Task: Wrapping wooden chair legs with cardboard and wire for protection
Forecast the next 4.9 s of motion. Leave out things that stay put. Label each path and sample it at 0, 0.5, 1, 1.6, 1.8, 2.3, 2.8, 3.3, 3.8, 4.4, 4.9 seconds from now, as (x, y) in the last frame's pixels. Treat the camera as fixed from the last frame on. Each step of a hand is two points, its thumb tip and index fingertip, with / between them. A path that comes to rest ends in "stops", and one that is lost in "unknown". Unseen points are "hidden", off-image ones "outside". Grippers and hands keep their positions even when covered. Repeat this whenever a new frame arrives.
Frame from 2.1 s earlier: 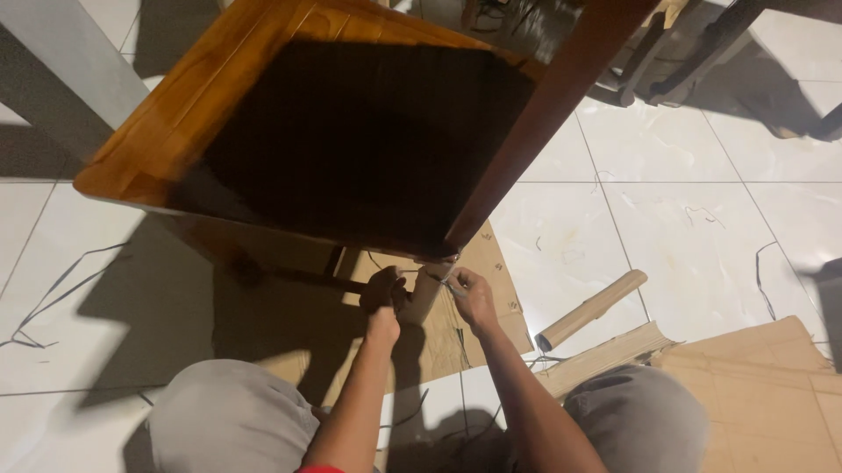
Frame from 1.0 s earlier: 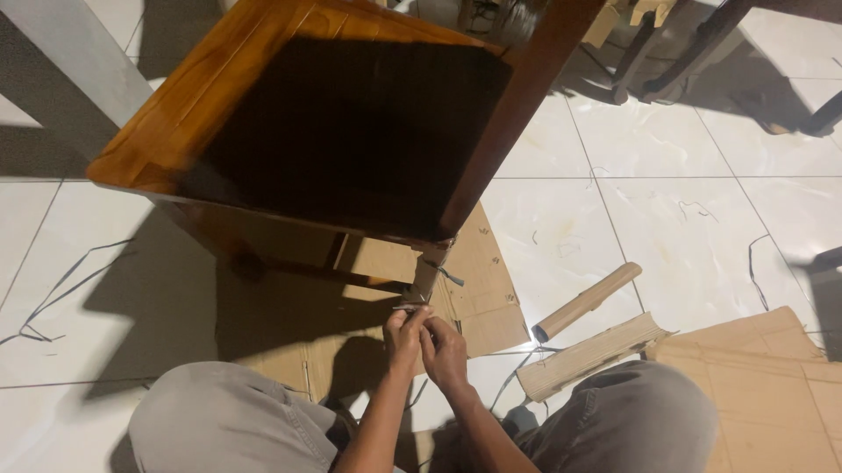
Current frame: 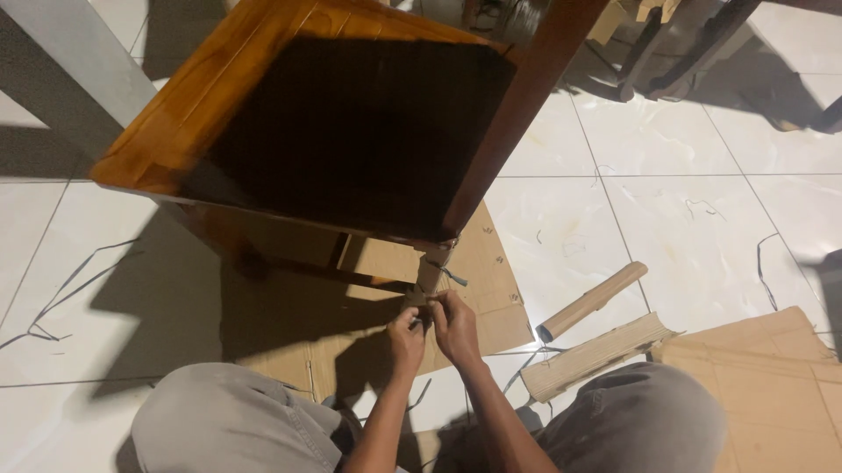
left hand: (425, 325)/(426, 317) (424, 309)/(421, 312) (414, 296)/(423, 299) (427, 296)/(433, 293) (429, 313)/(437, 300) (428, 307)/(424, 311) (407, 308)/(412, 312) (409, 301)/(401, 303) (415, 298)/(408, 300) (407, 305)/(402, 303) (412, 299)/(407, 300)
right hand: (431, 302)/(428, 303) (433, 315)/(429, 309) (432, 304)/(430, 305) (435, 307)/(437, 309) (437, 307)/(435, 307) (439, 306)/(437, 312) (447, 310)/(446, 312) (461, 293)/(463, 297) (463, 287)/(468, 301) (466, 268)/(465, 275) (452, 289)/(452, 292)

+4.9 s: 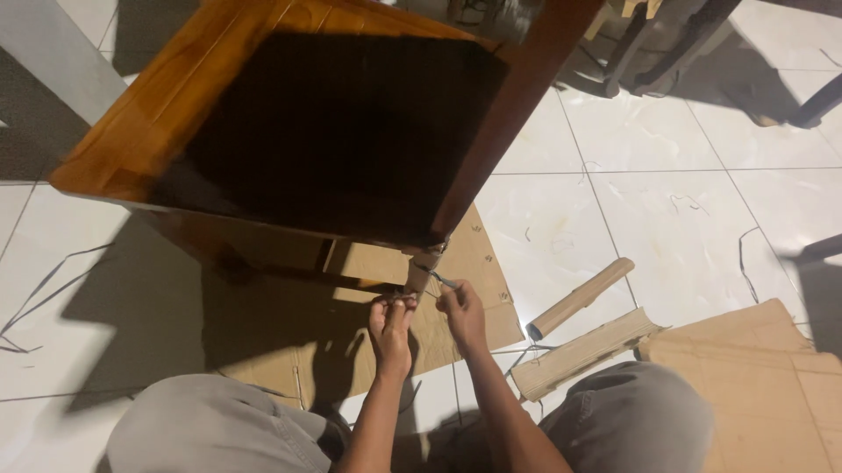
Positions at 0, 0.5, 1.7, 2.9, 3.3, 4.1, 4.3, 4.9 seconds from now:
left hand: (403, 297)/(399, 298) (433, 315)/(431, 317) (412, 304)/(415, 303) (423, 294)/(425, 303) (420, 296)/(421, 306) (418, 293)/(419, 301) (420, 294)/(421, 303) (420, 305)/(424, 303)
right hand: (444, 286)/(443, 289) (431, 291)/(424, 302) (426, 298)/(422, 300) (426, 305)/(423, 302) (430, 301)/(429, 302) (427, 309)/(423, 306) (428, 313)/(425, 308) (427, 305)/(423, 302)

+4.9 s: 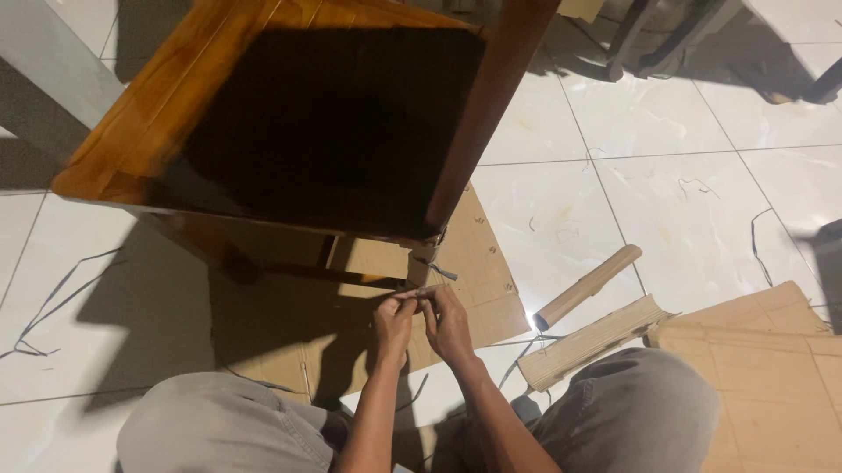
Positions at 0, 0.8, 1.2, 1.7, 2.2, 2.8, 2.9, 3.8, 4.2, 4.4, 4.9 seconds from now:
longer dark wire tie: (417, 392) (417, 392) (417, 392) (417, 392) (417, 392) (417, 392) (417, 392) (417, 392) (387, 418) (400, 406) (432, 347)
left hand: (415, 300)/(420, 298) (418, 299)/(422, 297) (413, 298)/(416, 298) (408, 298)/(410, 301) (416, 296)/(420, 302) (404, 300)/(401, 298) (403, 301)/(399, 294) (390, 308)/(387, 309) (360, 336)/(359, 334) (358, 342)/(359, 339) (427, 354)/(429, 360)
right hand: (421, 300)/(417, 297) (422, 300)/(422, 301) (423, 297)/(424, 300) (434, 292)/(436, 299) (448, 290)/(446, 297) (455, 285)/(449, 297) (458, 285)/(451, 297) (430, 357)/(431, 359) (392, 440)/(385, 408) (390, 421)/(400, 420) (443, 334)/(442, 342)

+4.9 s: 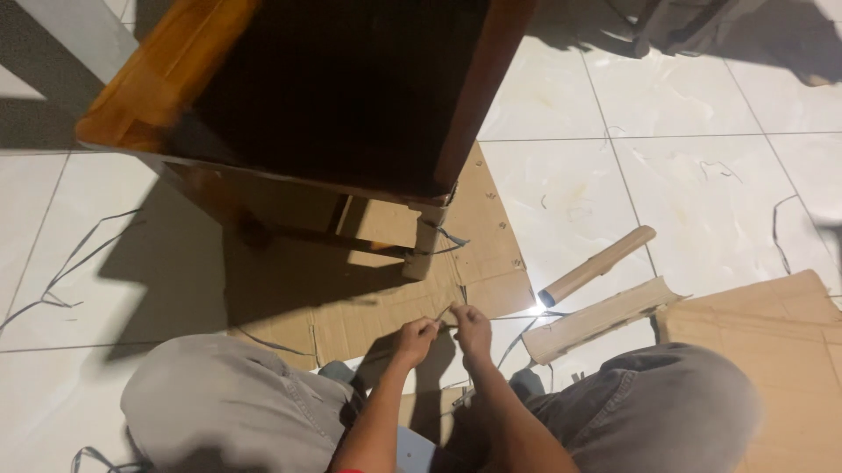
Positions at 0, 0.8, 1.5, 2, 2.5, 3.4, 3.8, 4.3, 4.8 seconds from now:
longer dark wire tie: (442, 315) (461, 306) (469, 275) (445, 260) (420, 279) (418, 286) stops
left hand: (437, 327)/(438, 333) (437, 301)/(439, 310) (416, 279)/(412, 280) (411, 290)/(417, 289) (391, 286)/(384, 295) (396, 294)/(400, 298) (416, 300)/(417, 300) (416, 307)/(416, 304) (413, 310)/(416, 307)
right hand: (454, 307)/(452, 315) (484, 299)/(487, 295) (485, 310)/(480, 310) (474, 274)/(474, 270) (434, 288)/(442, 295) (428, 301)/(424, 297) (411, 334)/(416, 333) (418, 337)/(419, 338) (424, 301)/(422, 290)

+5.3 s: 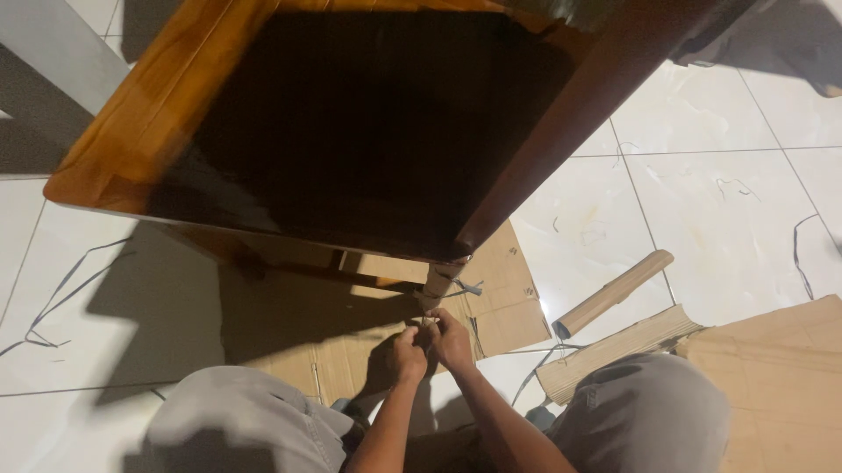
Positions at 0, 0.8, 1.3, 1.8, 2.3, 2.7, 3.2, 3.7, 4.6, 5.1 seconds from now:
left hand: (417, 342)/(422, 328) (419, 328)/(419, 332) (422, 317)/(427, 324) (424, 332)/(430, 325) (408, 333)/(408, 331) (394, 329)/(394, 329) (406, 329)/(402, 329) (405, 323)/(401, 329) (409, 322)/(406, 322) (421, 316)/(424, 324)
right hand: (429, 326)/(426, 316) (435, 335)/(425, 335) (433, 329)/(431, 336) (432, 334)/(430, 332) (444, 329)/(448, 324) (456, 312)/(459, 315) (463, 310)/(461, 315) (465, 307)/(465, 307) (442, 321)/(445, 324) (434, 321)/(431, 323)

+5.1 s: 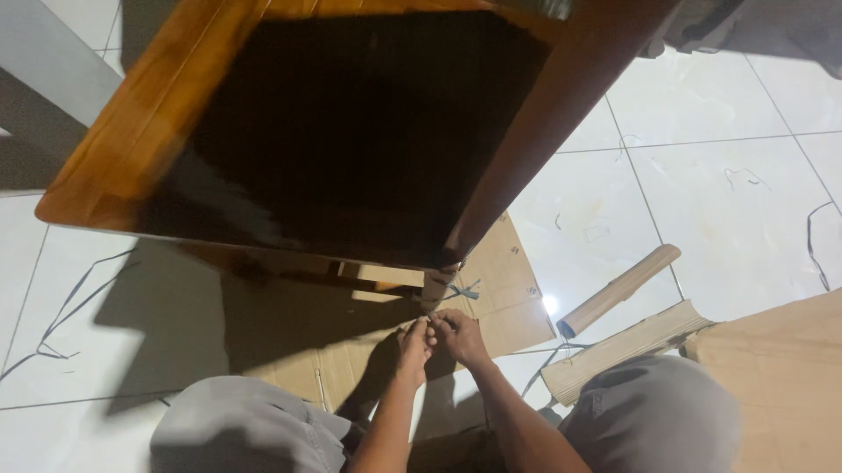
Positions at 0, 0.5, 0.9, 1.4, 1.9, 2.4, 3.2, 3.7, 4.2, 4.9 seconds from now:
longer dark wire tie: (430, 317) (430, 317) (432, 314) (436, 314) (436, 314) (432, 315) (434, 316) (444, 316) (447, 318) (440, 319)
left hand: (423, 317)/(426, 324) (416, 323)/(401, 318) (428, 319)/(432, 322) (430, 310)/(422, 317) (435, 314)/(434, 311) (431, 321)/(430, 317) (428, 319)/(415, 325) (422, 318)/(426, 313) (435, 320)/(434, 327) (443, 315)/(443, 317)
right hand: (435, 322)/(432, 324) (433, 321)/(434, 322) (433, 322)/(434, 322) (438, 318)/(433, 324) (440, 317)/(437, 319) (435, 323)/(434, 318) (439, 322)/(441, 322) (457, 320)/(458, 319) (458, 320)/(461, 328) (444, 335)/(447, 342)

